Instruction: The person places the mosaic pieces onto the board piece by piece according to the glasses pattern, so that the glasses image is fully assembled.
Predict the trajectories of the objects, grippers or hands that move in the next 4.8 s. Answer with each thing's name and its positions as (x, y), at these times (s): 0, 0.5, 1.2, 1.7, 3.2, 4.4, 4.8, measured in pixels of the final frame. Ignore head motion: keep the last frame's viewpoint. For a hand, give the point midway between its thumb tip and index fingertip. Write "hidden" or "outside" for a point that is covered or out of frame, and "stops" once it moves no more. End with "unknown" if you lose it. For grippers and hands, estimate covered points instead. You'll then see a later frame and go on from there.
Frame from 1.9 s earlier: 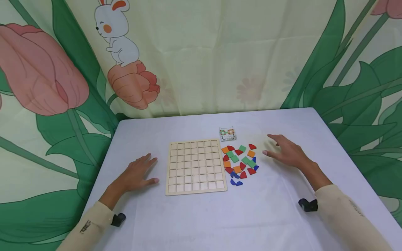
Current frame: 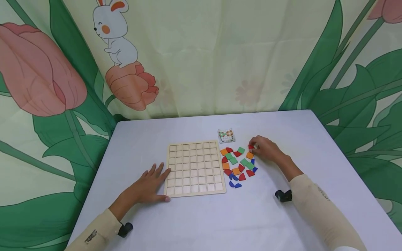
red quarter-circle tile: (251, 146) (250, 147) (242, 143) (234, 143) (214, 148) stops
right hand: (252, 150) (251, 149) (242, 144) (233, 144) (214, 150) stops

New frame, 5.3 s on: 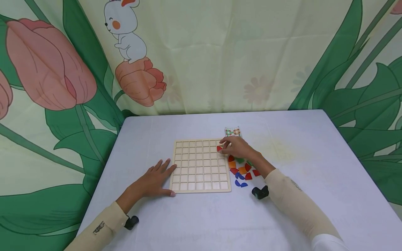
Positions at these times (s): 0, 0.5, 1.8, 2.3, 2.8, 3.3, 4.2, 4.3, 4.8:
orange square tile: (259, 153) hidden (257, 154) (255, 150) (250, 149) (245, 148) (235, 146) (234, 146) (230, 147)
right hand: (222, 149) (240, 145) (257, 155) (254, 151) (251, 149) (247, 147) (238, 146) (237, 146) (232, 147)

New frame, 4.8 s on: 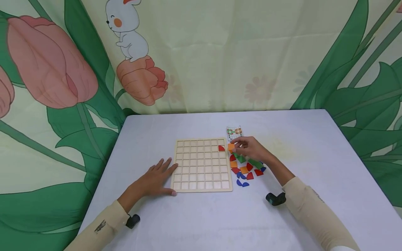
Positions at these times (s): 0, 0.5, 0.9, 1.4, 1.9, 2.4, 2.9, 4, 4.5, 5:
orange square tile: (231, 146) (227, 148) (225, 148) (221, 148) (218, 147) (216, 147) stops
right hand: (234, 147) (230, 148) (227, 149) (225, 149) (221, 148) (218, 148) (217, 148) (219, 148) (236, 147) (247, 151)

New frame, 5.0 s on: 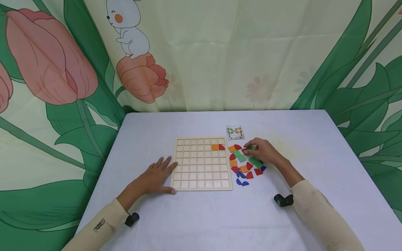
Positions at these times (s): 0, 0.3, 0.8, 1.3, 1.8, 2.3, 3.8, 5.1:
red quarter-circle tile: (245, 151) (245, 150) (245, 150) (244, 149) (242, 148) (238, 147) (219, 146) (208, 147)
right hand: (247, 150) (246, 151) (246, 153) (243, 151) (241, 151) (237, 150) (220, 147) (210, 147)

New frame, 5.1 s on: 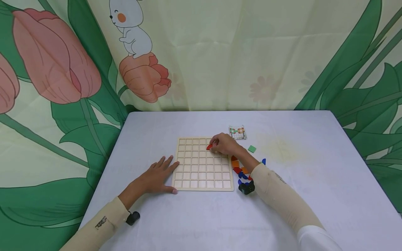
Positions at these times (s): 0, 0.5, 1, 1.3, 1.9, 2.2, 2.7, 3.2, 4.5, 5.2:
right hand: (212, 147) (211, 147) (216, 147) (225, 146) (238, 146) (235, 149) (235, 149) (234, 150) stops

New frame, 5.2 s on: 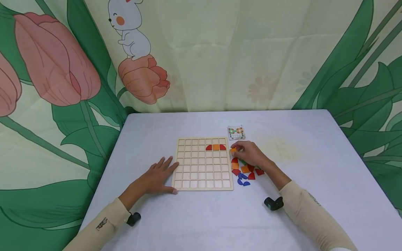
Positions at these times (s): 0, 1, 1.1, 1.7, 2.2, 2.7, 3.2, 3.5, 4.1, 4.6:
orange square tile: (233, 151) (226, 153) (226, 153) (220, 152) (217, 152) (214, 154) (212, 153) (210, 153) stops
right hand: (233, 152) (228, 153) (227, 153) (222, 153) (219, 153) (216, 155) (213, 155) stops

